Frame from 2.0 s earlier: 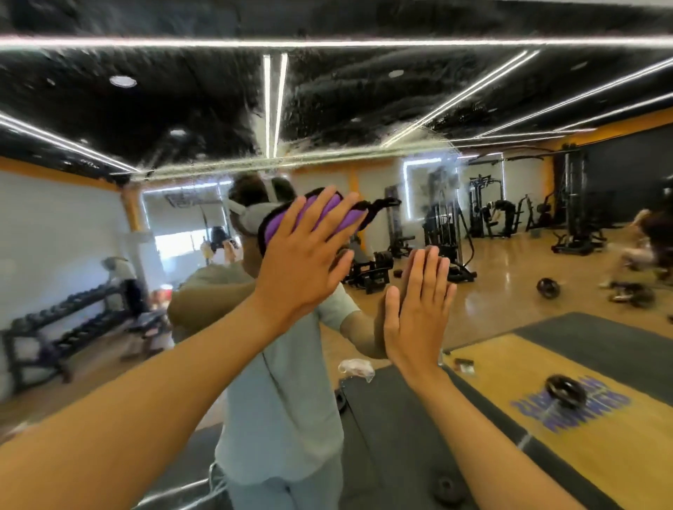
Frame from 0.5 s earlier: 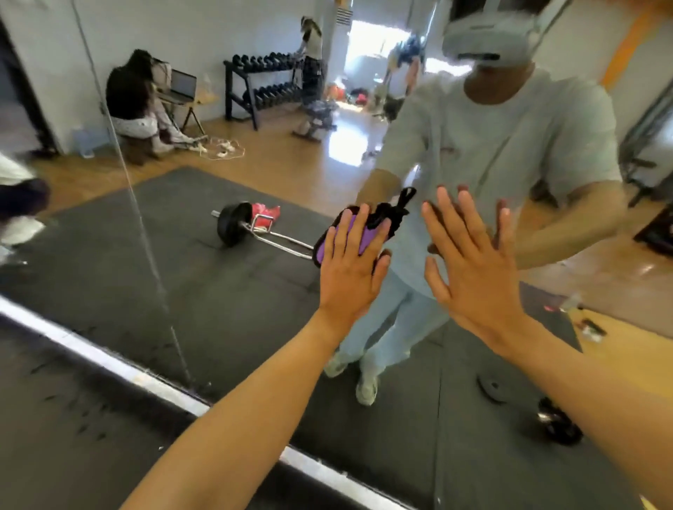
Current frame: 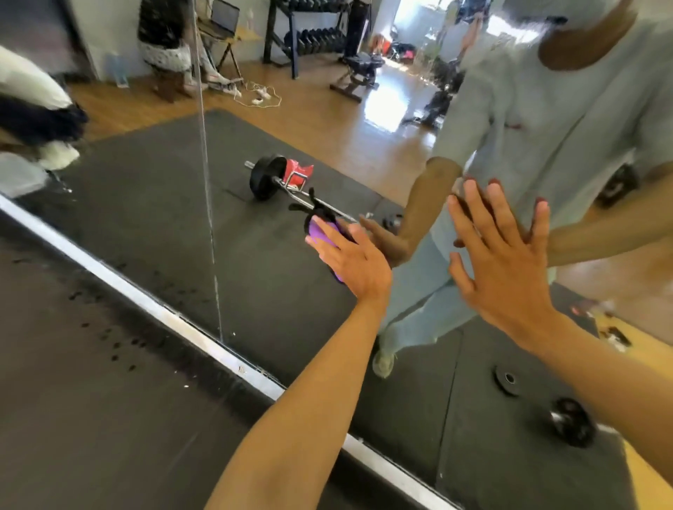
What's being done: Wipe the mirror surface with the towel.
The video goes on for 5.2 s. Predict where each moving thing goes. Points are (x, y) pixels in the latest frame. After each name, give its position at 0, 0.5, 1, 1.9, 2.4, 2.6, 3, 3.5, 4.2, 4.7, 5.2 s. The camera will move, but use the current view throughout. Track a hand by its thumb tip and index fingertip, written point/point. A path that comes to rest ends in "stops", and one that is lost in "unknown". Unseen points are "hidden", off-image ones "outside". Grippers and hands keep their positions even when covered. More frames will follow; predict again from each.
purple towel with black trim: (329, 240) (282, 208) (264, 154) (253, 293) (307, 396) (306, 398) (287, 349) (327, 248) outside outside hidden
left hand: (345, 217)/(316, 218) (299, 203)/(278, 188) (279, 149)/(255, 123) (262, 289)/(245, 280) (304, 387)/(302, 385) (301, 389)/(300, 389) (294, 339)/(280, 337) (345, 247)/(322, 224) outside unknown
right hand: (460, 244)/(463, 192) (406, 217)/(402, 167) (343, 235)/(333, 189) (310, 313)/(285, 283) (294, 371)/(286, 347) (300, 370)/(287, 348) (321, 354)/(305, 332) (382, 293)/(369, 256) outside outside unknown

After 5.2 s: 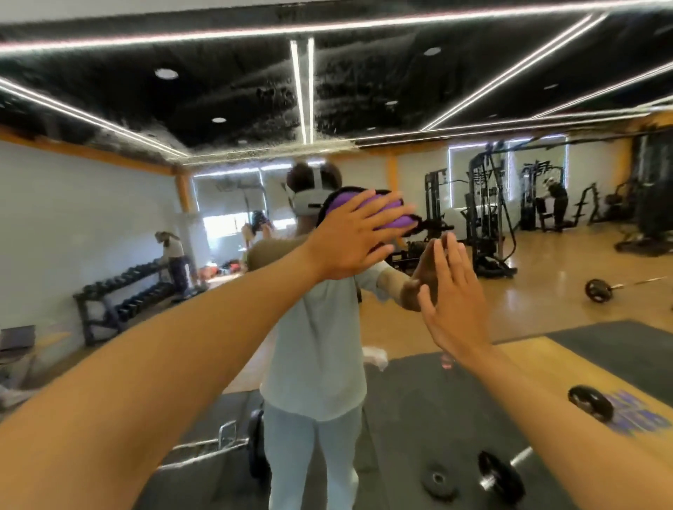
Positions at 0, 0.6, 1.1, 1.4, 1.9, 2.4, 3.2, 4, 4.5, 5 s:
purple towel with black trim: (368, 213) (440, 171) (461, 183) (522, 190) (495, 255) (558, 177) outside (617, 211) (584, 312) (566, 227)
left hand: (394, 241)/(411, 215) (472, 193)/(481, 165) (490, 211)/(500, 186) (557, 221)/(561, 198) (514, 285)/(525, 265) (596, 210)/(600, 181) outside (643, 243)/(656, 214) (612, 345)/(625, 317) (598, 255)/(606, 223)
right hand: (427, 283)/(448, 240) (462, 296)/(496, 260) (484, 308)/(521, 273) (492, 327)/(528, 288) (516, 326)/(548, 294) (579, 267)/(606, 244) outside outside outside outside

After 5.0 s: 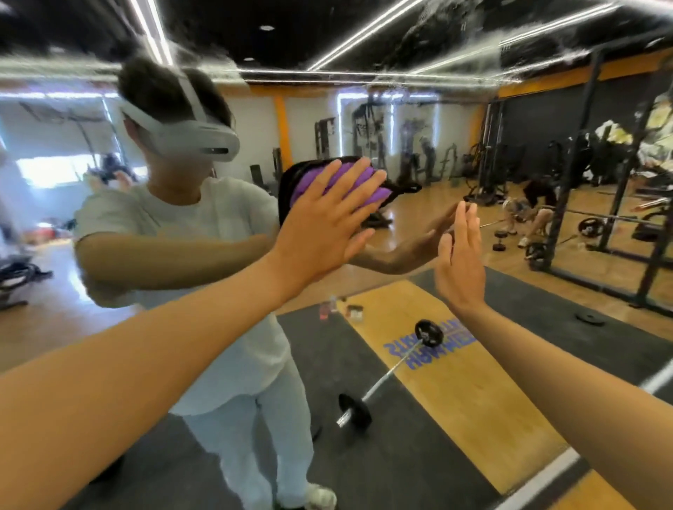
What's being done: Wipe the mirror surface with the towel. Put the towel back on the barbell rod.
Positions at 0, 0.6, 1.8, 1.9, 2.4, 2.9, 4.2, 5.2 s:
purple towel with black trim: (336, 189) (420, 192) (509, 164) (512, 185) (508, 288) (526, 245) (544, 321) (487, 375)
left hand: (368, 227)/(378, 185) (446, 220)/(456, 188) (531, 186)/(538, 156) (533, 204)/(541, 176) (517, 303)/(537, 281) (540, 263)/(555, 236) (554, 339)/(570, 319) (490, 388)/(510, 369)
right hand: (450, 233)/(466, 202) (486, 215)/(500, 184) (545, 197)/(552, 166) (563, 196)/(568, 165) (579, 220)/(582, 189) (590, 248)/(584, 211) (589, 285)/(582, 260) (562, 344)/(553, 307)

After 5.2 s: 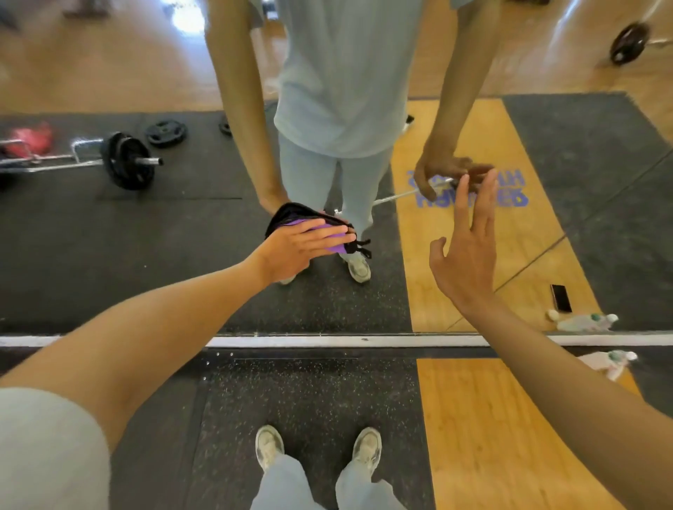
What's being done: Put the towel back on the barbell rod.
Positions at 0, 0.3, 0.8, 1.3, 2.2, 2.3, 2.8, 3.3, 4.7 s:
purple towel with black trim: (312, 231) (350, 239) (276, 126) outside (105, 123) (118, 159) (123, 290) (81, 364) (92, 369)
left hand: (312, 246)/(351, 238) (351, 253)/(383, 253) (290, 158)/(322, 124) outside (108, 164)/(83, 90) (124, 198)/(99, 135) (146, 304)/(127, 260) (54, 345)/(72, 338) (84, 395)/(139, 390)
right hand: (451, 240)/(472, 179) (433, 248)/(449, 188) (389, 177)/(392, 97) outside (155, 145)/(148, 65) (143, 169)/(145, 111) (130, 272)/(132, 282) (109, 328)/(115, 357) (58, 337)/(38, 342)

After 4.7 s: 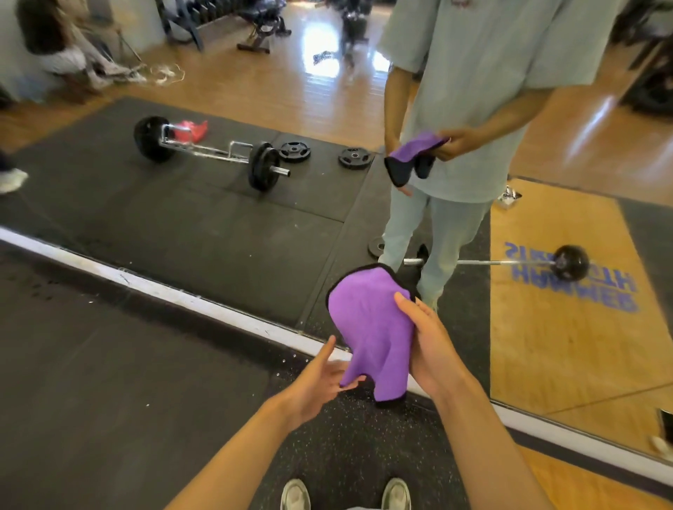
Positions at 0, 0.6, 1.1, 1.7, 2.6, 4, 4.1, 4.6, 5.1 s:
purple towel with black trim: (371, 328) (368, 337) (387, 336) (402, 350) (350, 364) (319, 365) (310, 361) (316, 369) (333, 353)
left hand: (345, 347)/(358, 360) (317, 326)/(316, 320) (334, 342)/(319, 299) (350, 371)/(341, 337) (358, 331)/(371, 333) (305, 380)/(303, 351) (293, 382)/(297, 357) (304, 357)/(306, 354) (313, 345)/(329, 334)
right hand: (392, 295)/(379, 294) (409, 303)/(407, 314) (443, 306)/(457, 331) (452, 313)/(447, 322) (355, 375)/(353, 335) (337, 367)/(332, 336) (331, 366)/(325, 343) (325, 368)/(323, 356) (345, 359)/(346, 346)

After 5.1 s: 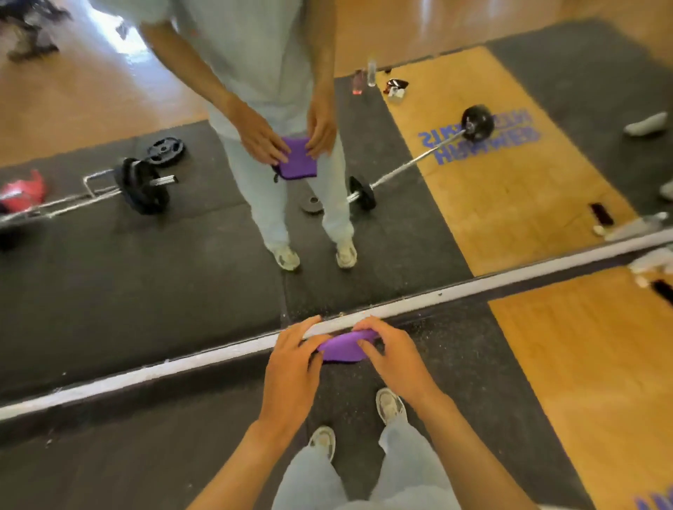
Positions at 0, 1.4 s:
purple towel with black trim: (345, 347) outside
left hand: (321, 352)/(330, 332) (480, 496)/(502, 495)
right hand: (360, 344)/(353, 332) outside

